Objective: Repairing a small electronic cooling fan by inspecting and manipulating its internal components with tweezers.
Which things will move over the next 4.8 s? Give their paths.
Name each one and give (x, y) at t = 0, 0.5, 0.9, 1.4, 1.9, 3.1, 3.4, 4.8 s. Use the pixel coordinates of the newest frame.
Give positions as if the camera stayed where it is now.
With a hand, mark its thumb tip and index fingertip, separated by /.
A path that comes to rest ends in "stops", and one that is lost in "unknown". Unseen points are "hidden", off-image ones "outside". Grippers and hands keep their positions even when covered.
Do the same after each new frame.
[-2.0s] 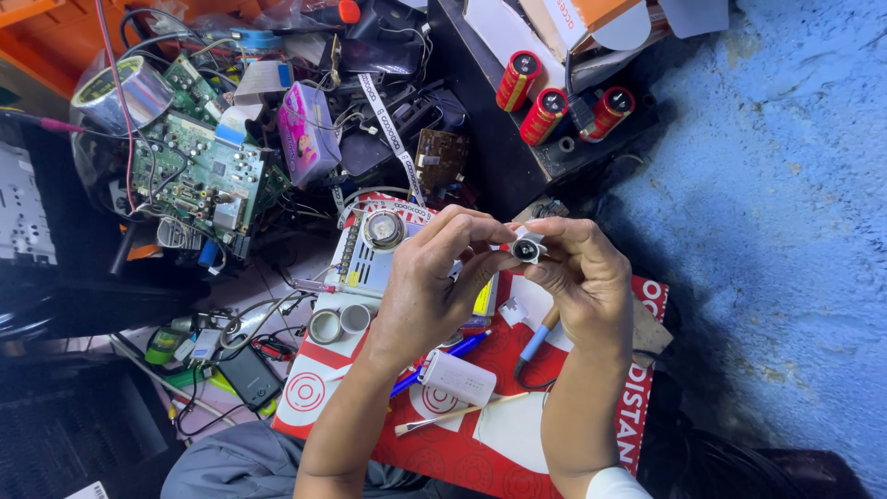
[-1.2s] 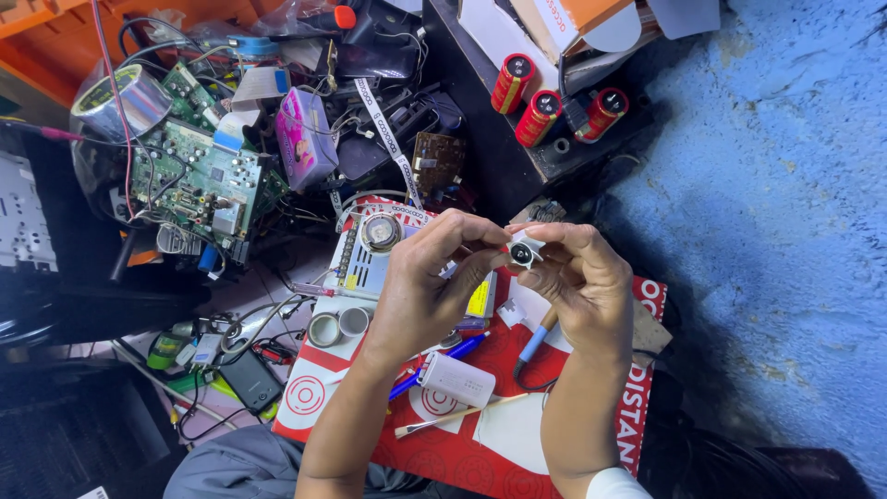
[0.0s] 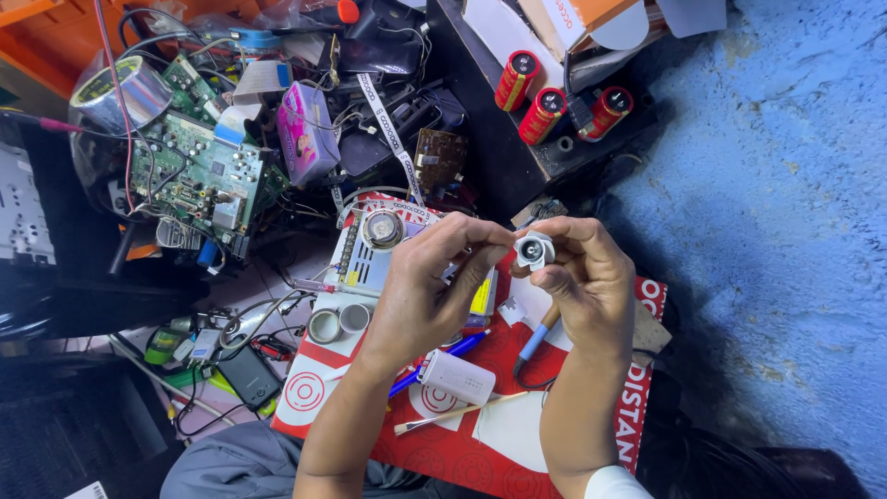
small white fan impeller: (534, 251) (553, 230) (545, 235) (541, 237) (537, 238) (532, 245) stops
metal tweezers: hidden (467, 256) (467, 256) (473, 260) (453, 191) (435, 258) (442, 260) (443, 261)
left hand: (496, 246)/(514, 243) (454, 262)/(448, 260) (450, 263)/(450, 266) (453, 264)/(450, 264) (443, 222)/(448, 194) (473, 252)/(475, 250) (475, 252)/(483, 251) (481, 261)/(474, 252)
right hand: (534, 270)/(539, 229) (559, 250)/(561, 210) (551, 253)/(548, 206) (548, 257)/(542, 209) (543, 257)/(537, 211) (534, 267)/(526, 222) (536, 266)/(524, 223) (544, 268)/(525, 224)

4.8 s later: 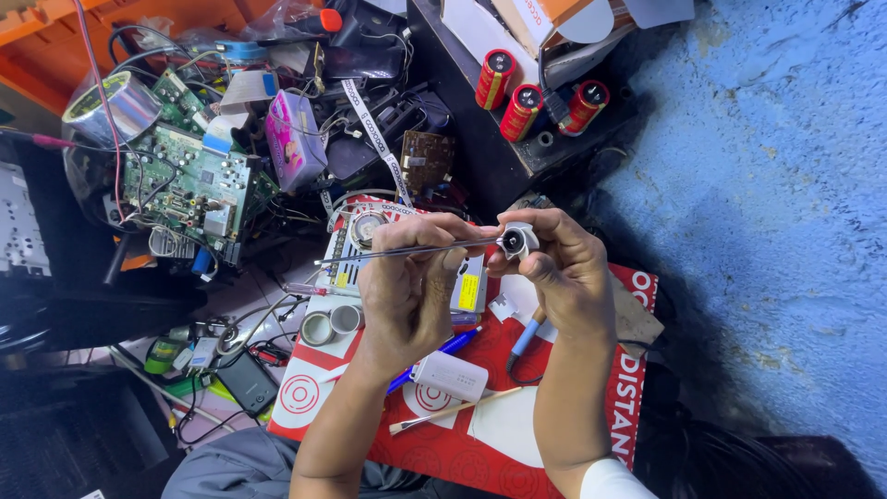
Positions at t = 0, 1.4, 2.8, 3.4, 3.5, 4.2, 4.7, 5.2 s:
metal tweezers: (409, 251) (418, 257) (419, 256) (386, 227) (392, 224) (409, 238) (418, 250) (418, 247)
left hand: (455, 254)/(447, 245) (465, 250)/(461, 243) (468, 249)/(464, 244) (417, 233)/(415, 219) (422, 233)/(422, 219) (467, 242)/(449, 230) (481, 248)/(468, 238) (476, 241)/(472, 234)
right hand: (523, 260)/(505, 219) (512, 263)/(506, 225) (508, 258)/(508, 221) (508, 257)/(519, 222) stops

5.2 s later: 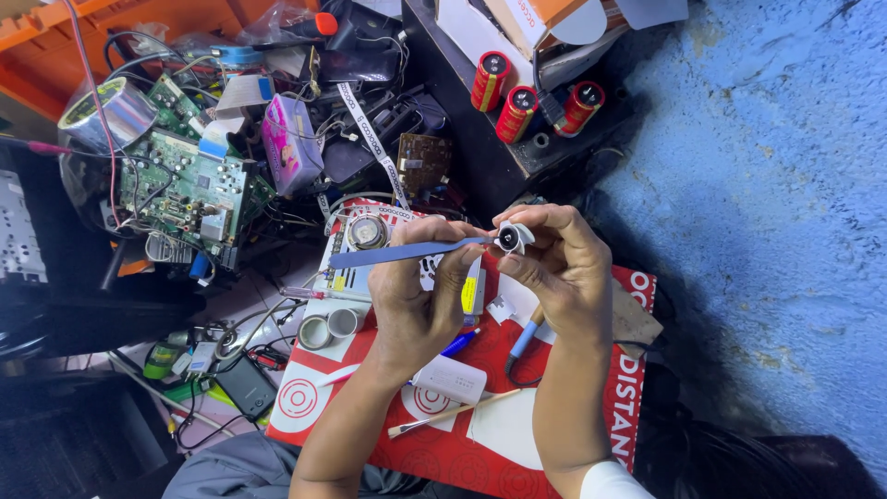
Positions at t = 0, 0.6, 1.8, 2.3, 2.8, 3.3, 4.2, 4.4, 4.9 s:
small white fan impeller: (511, 238) (509, 239) (505, 233) (440, 247) (436, 279) (433, 281) (426, 284) stops
metal tweezers: (412, 251) (409, 255) (352, 220) (272, 248) (253, 252) (254, 249) (383, 214) (424, 224) (428, 236)
round white fan housing with wire: hidden hidden hidden (376, 267) (376, 267) (401, 267) (451, 266) (461, 272) (475, 275)
left hand: (469, 244)/(465, 237) (467, 250)/(459, 242) (408, 220)/(398, 212) (343, 246)/(332, 234) (331, 249)/(324, 237) (327, 243)/(321, 232) (393, 265)/(376, 246) (418, 279)/(406, 257) (411, 259)/(412, 264)
right hand: (499, 257)/(514, 225) (497, 258)/(513, 227) (494, 248)/(496, 216) (431, 262)/(437, 232) (428, 290)/(429, 268) (392, 270)/(409, 237) (445, 284)/(454, 236) (453, 290)/(461, 242) (467, 294)/(474, 246)

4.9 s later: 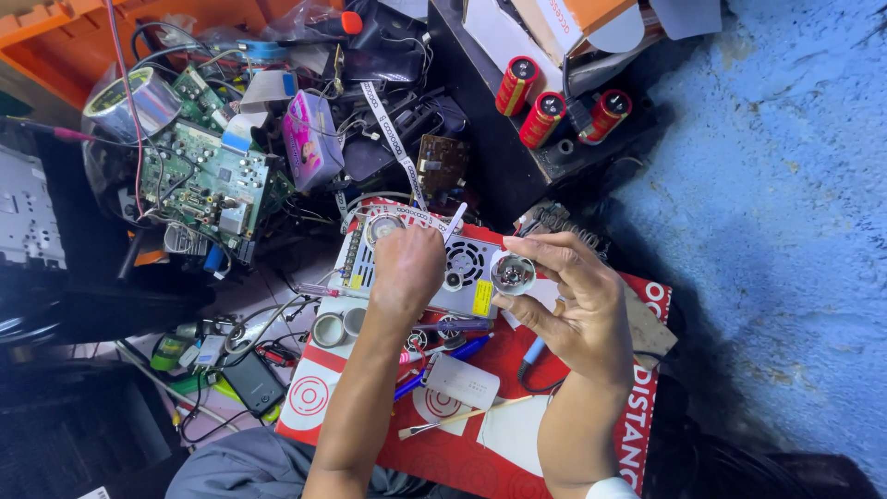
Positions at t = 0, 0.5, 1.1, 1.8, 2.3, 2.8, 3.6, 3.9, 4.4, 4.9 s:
metal tweezers: (446, 236) (444, 253) (434, 259) stops
round white fan housing with wire: (513, 273) (513, 269) (514, 264) (528, 247) (512, 237) (524, 242) (510, 242) (515, 253) (515, 259) (552, 247)
left hand: (428, 258)/(429, 263) (421, 258)/(425, 265) (436, 223)/(446, 222) (519, 264)/(526, 242) (511, 245)/(512, 224) (522, 253)/(522, 235) (498, 236)/(514, 231) (506, 243)/(524, 241) (507, 247)/(526, 244) (536, 266)/(530, 237)
right hand: (498, 293)/(508, 244) (496, 296)/(506, 243) (493, 285)/(506, 235) (506, 253)/(529, 224) (502, 239)/(515, 212) (508, 245)/(521, 224) (494, 261)/(539, 218) (489, 265)/(533, 224) (490, 267)/(526, 228) (577, 262)/(548, 210)

